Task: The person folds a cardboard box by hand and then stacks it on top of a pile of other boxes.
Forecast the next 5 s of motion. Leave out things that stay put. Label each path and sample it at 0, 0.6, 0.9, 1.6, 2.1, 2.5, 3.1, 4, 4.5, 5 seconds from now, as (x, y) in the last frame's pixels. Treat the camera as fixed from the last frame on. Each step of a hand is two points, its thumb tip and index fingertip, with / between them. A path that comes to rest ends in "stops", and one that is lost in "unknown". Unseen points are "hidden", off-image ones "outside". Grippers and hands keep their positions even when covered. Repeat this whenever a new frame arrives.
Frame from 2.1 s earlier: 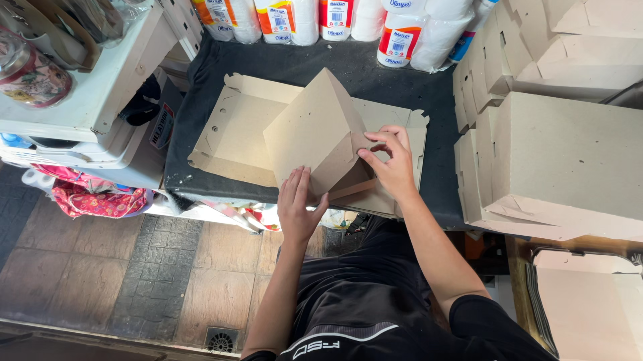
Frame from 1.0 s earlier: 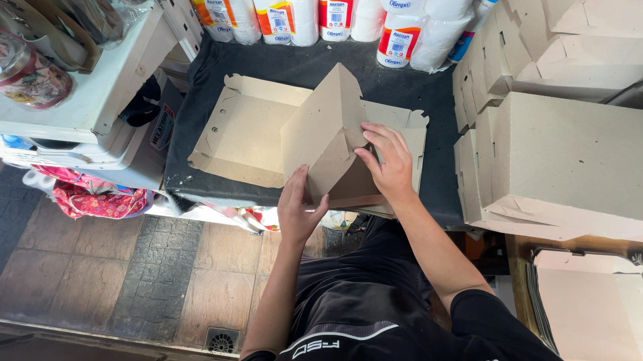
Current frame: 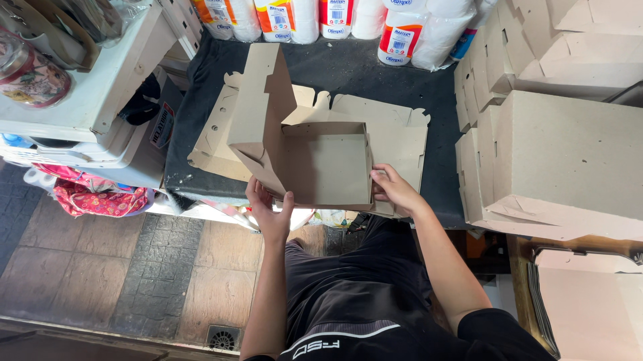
brown cardboard box: (299, 140) (335, 142) (344, 145) (345, 146) (341, 140) (323, 143) (344, 191) (493, 134) (630, 147) (617, 141)
brown cardboard box blank with round holes: (311, 112) (311, 112) (311, 112) (311, 112) (311, 112) (311, 112) (311, 112) (311, 112) (311, 112) (319, 141)
left hand: (293, 194)/(257, 175) (316, 206)/(291, 176) (329, 211)/(308, 176) (330, 214)/(312, 178) (344, 210)/(318, 177) (327, 198)/(294, 171) (289, 227)/(277, 180) (365, 191)/(350, 148) (378, 219)/(382, 194) (376, 204)/(376, 199)
right hand: (371, 172)/(371, 168) (374, 158)/(379, 140) (369, 156)/(373, 140) (366, 155)/(367, 140) (369, 157)/(370, 142) (348, 184)/(348, 160) (403, 192)/(422, 157) (568, 234)/(618, 237) (582, 194)/(585, 178) (535, 189)/(583, 173)

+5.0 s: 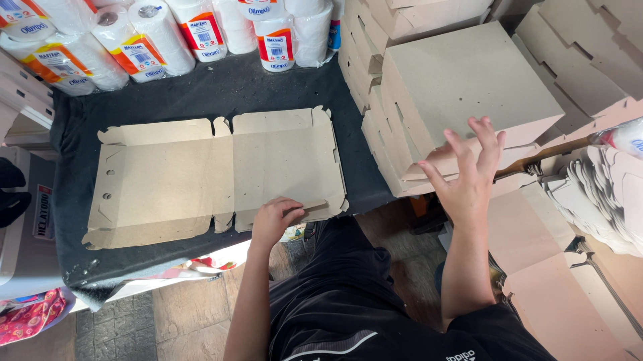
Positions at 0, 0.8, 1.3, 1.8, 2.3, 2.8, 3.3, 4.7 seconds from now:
brown cardboard box blank with round holes: (219, 174) (222, 188) (225, 191) (225, 198) (225, 200) (223, 203) stops
left hand: (303, 213)/(303, 207) (299, 198)/(296, 199) (308, 202)/(307, 203) (299, 219)/(297, 221) (298, 231)/(296, 233) (300, 232)/(298, 232) (306, 243)/(303, 243) (301, 242)/(299, 240)
right hand: (419, 157)/(446, 132) (341, 185)/(350, 157) (321, 197)/(336, 158) (342, 152)/(349, 138) (339, 136)/(328, 133) (326, 142)/(321, 145) (328, 151)/(327, 151) (317, 146)/(316, 146)

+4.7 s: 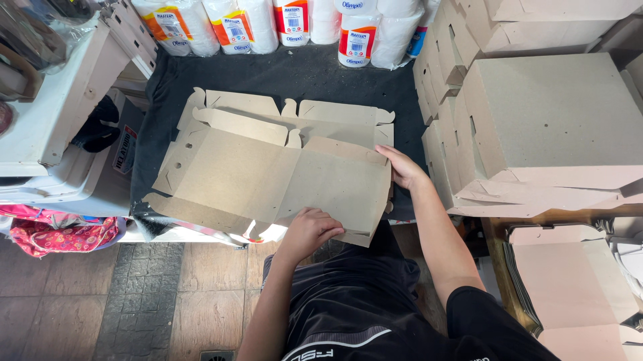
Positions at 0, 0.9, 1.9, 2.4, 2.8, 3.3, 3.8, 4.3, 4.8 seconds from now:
brown cardboard box blank with round holes: (276, 183) (289, 170) (300, 167) (301, 168) (300, 165) (298, 162) (295, 164) (297, 162) (316, 155)
left hand: (343, 231)/(341, 229) (363, 201)/(367, 183) (280, 207)/(274, 198) (290, 201)/(288, 197) (295, 198)/(295, 190) (302, 199)/(298, 194) (265, 198)/(264, 192) (262, 199)/(224, 184) (308, 197)/(291, 181)
right hand: (376, 146)/(374, 146) (352, 199)/(348, 190) (340, 180)/(336, 176) (330, 176)/(328, 174) (320, 181)/(330, 170) (320, 187)/(325, 175) (319, 186)/(321, 183) (320, 200)/(309, 207) (331, 215)/(333, 225)

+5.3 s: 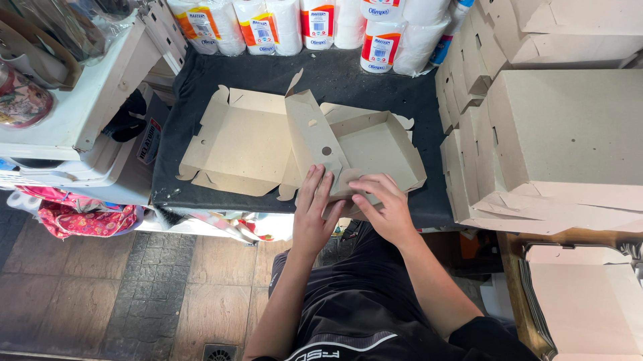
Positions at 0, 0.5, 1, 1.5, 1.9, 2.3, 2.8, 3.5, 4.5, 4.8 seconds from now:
brown cardboard box blank with round holes: (344, 152) (342, 152) (347, 154) (346, 155) (347, 156) (346, 156) (344, 156) (347, 164) (352, 171) (352, 172)
left hand: (345, 199)/(332, 174) (343, 201)/(328, 175) (345, 206)/(333, 182) (346, 206)/(334, 183) (346, 208)/(332, 186) (345, 210)/(333, 189) (340, 209)/(327, 188) (349, 222)/(332, 203) (361, 240)/(353, 226) (357, 237)/(347, 223)
right hand: (353, 196)/(351, 181) (352, 197)/(350, 182) (350, 194)/(347, 185) (348, 197)/(346, 189) (348, 200)/(348, 192) (348, 199)/(347, 192) (345, 201)/(345, 194) (356, 162)/(354, 149) (350, 120)/(349, 87) (343, 120)/(343, 101)

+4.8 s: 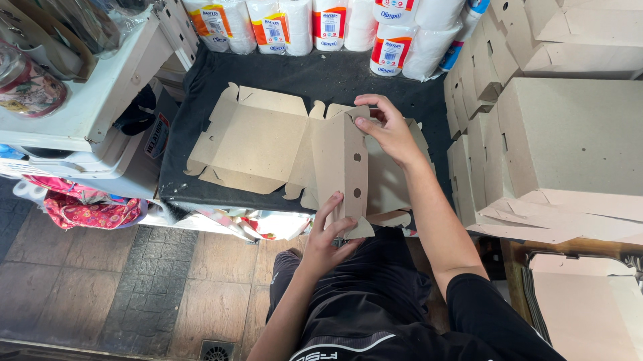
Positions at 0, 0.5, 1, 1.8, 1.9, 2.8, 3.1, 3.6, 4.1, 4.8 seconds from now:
brown cardboard box blank with round holes: (362, 170) (362, 170) (362, 170) (364, 167) (362, 166) (357, 161) (363, 156) (361, 153) (355, 154) (346, 153)
left hand: (364, 236)/(355, 221) (359, 233)/(348, 217) (359, 232)/(348, 216) (350, 222)/(333, 205) (349, 222)/(331, 205) (340, 210)/(310, 190) (359, 209)/(345, 189) (361, 208)/(356, 189) (359, 205)/(356, 186) (340, 186)/(332, 157)
right hand: (354, 119)/(355, 100) (357, 121)/(351, 106) (356, 122)/(353, 107) (399, 149)/(401, 136) (405, 156)/(411, 142) (423, 178)/(435, 162) (394, 182)/(408, 153) (374, 183)/(387, 153) (364, 190)/(378, 156) (357, 197)/(366, 163)

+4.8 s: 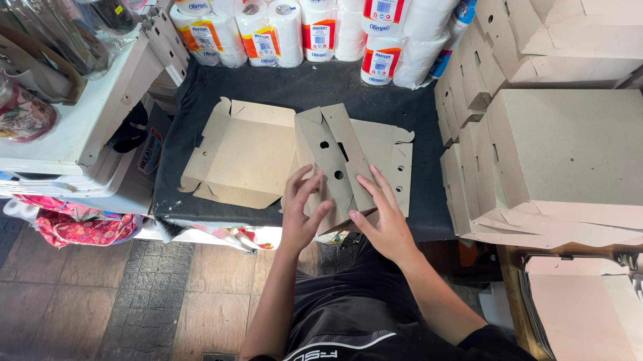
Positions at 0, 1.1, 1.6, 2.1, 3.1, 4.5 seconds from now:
brown cardboard box blank with round holes: (337, 166) (333, 169) (335, 169) (322, 174) (319, 187) (334, 199)
left hand: (332, 200)/(323, 171) (317, 179)/(313, 155) (321, 181)/(318, 157) (247, 193)/(249, 163) (248, 212)/(236, 195) (278, 246)/(257, 227)
right hand: (349, 211)/(357, 175) (349, 213)/(360, 177) (346, 212)/(359, 174) (402, 181)/(412, 157) (341, 168)/(333, 153) (334, 118)/(331, 115)

